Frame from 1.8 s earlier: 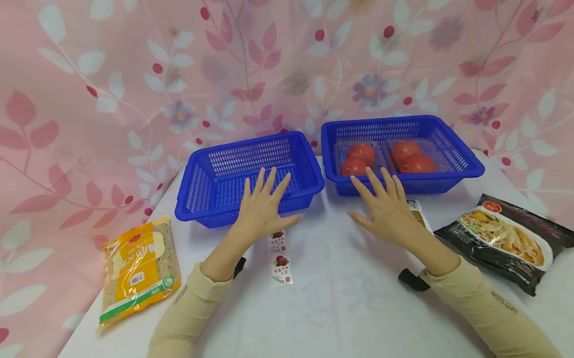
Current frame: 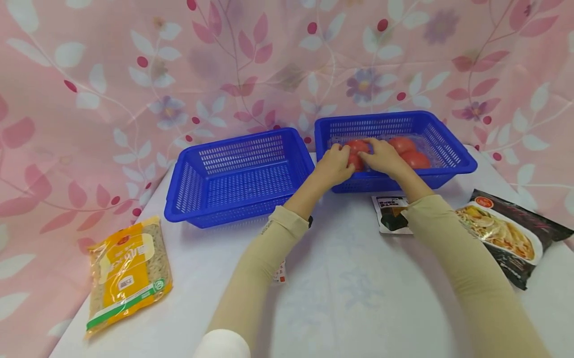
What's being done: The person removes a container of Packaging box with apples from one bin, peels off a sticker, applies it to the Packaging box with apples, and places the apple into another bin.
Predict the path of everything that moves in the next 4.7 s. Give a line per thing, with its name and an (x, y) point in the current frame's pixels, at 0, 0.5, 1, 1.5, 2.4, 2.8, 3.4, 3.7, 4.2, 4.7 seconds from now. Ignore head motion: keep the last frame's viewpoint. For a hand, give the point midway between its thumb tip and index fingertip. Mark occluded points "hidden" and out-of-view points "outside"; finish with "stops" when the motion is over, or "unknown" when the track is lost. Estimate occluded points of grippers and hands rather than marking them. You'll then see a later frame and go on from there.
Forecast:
clear plastic box of red fruit: (354, 155) (354, 154) (354, 153) (353, 152) (354, 151) (356, 148) (360, 138) (360, 137) (361, 132) (356, 137)
left hand: (350, 158) (354, 153) (352, 156) (353, 154) (359, 153) (361, 150) (364, 138) (364, 136) (364, 130) (361, 143)
right hand: (361, 145) (362, 145) (361, 148) (361, 148) (364, 146) (366, 139) (372, 129) (373, 125) (375, 116) (371, 124)

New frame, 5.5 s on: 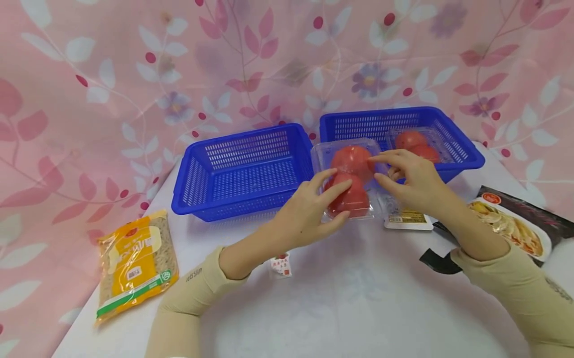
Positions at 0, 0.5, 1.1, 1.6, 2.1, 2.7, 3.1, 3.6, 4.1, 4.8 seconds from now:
clear plastic box of red fruit: (349, 181) (346, 218) (335, 238) (335, 242) stops
white fruit sticker: (275, 230) (275, 230) (275, 230) (275, 230) (275, 230) (275, 230) (278, 232) (279, 234) (277, 234) (279, 216)
sticker backing strip with a fruit label: (282, 263) (282, 263) (282, 263) (282, 263) (282, 263) (282, 263) (280, 245) (282, 246) (283, 247) (285, 221)
left hand: (349, 200) (343, 241) (334, 261) (332, 265) (323, 262) (281, 230) (273, 228) (277, 232) (274, 232) (277, 211)
right hand: (372, 169) (369, 211) (357, 236) (358, 240) (359, 238) (358, 234) (353, 237) (351, 240) (348, 242) (339, 241)

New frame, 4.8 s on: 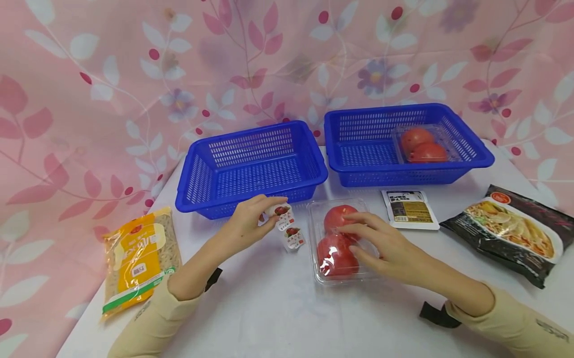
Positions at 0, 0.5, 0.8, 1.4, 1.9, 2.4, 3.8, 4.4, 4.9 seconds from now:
white fruit sticker: (283, 215) (298, 211) (308, 221) (318, 225) (322, 230) (325, 230) (331, 218) (345, 214) (344, 221)
sticker backing strip with a fruit label: (288, 227) (299, 218) (304, 233) (315, 238) (317, 238) (318, 241) (313, 244) (289, 250) (282, 255)
left hand: (280, 210) (294, 210) (309, 215) (318, 222) (321, 216) (326, 223) (312, 225) (289, 234) (286, 241)
right hand: (344, 241) (339, 223) (328, 217) (324, 223) (326, 220) (332, 220) (343, 208) (353, 202) (349, 210)

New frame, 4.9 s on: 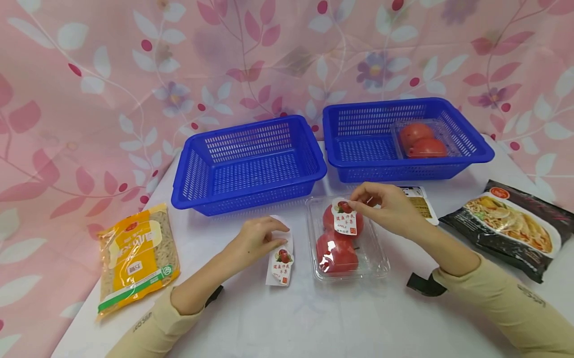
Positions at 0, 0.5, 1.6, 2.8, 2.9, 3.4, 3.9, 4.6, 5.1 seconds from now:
clear plastic box of red fruit: (342, 239) (342, 239) (342, 239) (343, 238) (343, 238) (342, 238) (342, 238) (340, 239) (331, 220)
white fruit sticker: (344, 218) (344, 224) (342, 222) (341, 221) (341, 221) (341, 223) (341, 222) (340, 221) (334, 203)
sticker backing strip with a fruit label: (281, 253) (275, 257) (265, 261) (263, 248) stops
left hand: (285, 238) (281, 247) (281, 250) (335, 246) (335, 248) (332, 255) (337, 248) (338, 245) (326, 234)
right hand: (349, 206) (347, 214) (347, 215) (347, 228) (346, 227) (353, 232) (350, 231) (348, 231) (344, 213)

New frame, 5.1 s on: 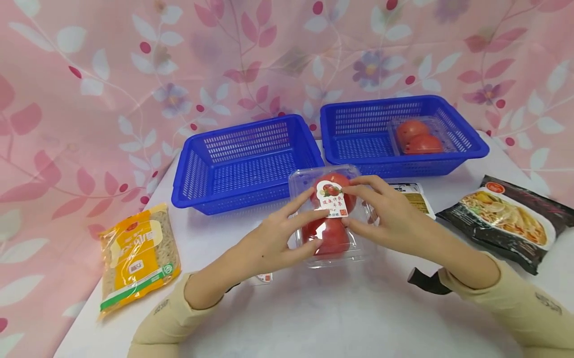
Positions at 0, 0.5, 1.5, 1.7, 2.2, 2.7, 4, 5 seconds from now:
clear plastic box of red fruit: (328, 215) (306, 186) (240, 154) (234, 154) (227, 160) (225, 170) stops
white fruit sticker: (331, 199) (306, 167) (238, 132) (230, 132) (225, 143) (224, 156) (222, 165) (224, 164)
left hand: (323, 229) (297, 198) (228, 141) (220, 139) (213, 148) (214, 161) (213, 170) (234, 156)
right hand: (342, 209) (316, 180) (244, 146) (237, 146) (230, 154) (228, 165) (230, 169) (250, 152)

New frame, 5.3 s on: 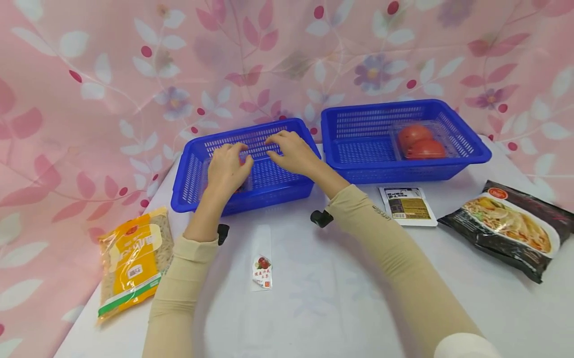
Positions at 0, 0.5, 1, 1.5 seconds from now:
left hand: (246, 152) (268, 141) (294, 135) (329, 134)
right hand: (265, 149) (294, 138) (317, 134) (351, 133)

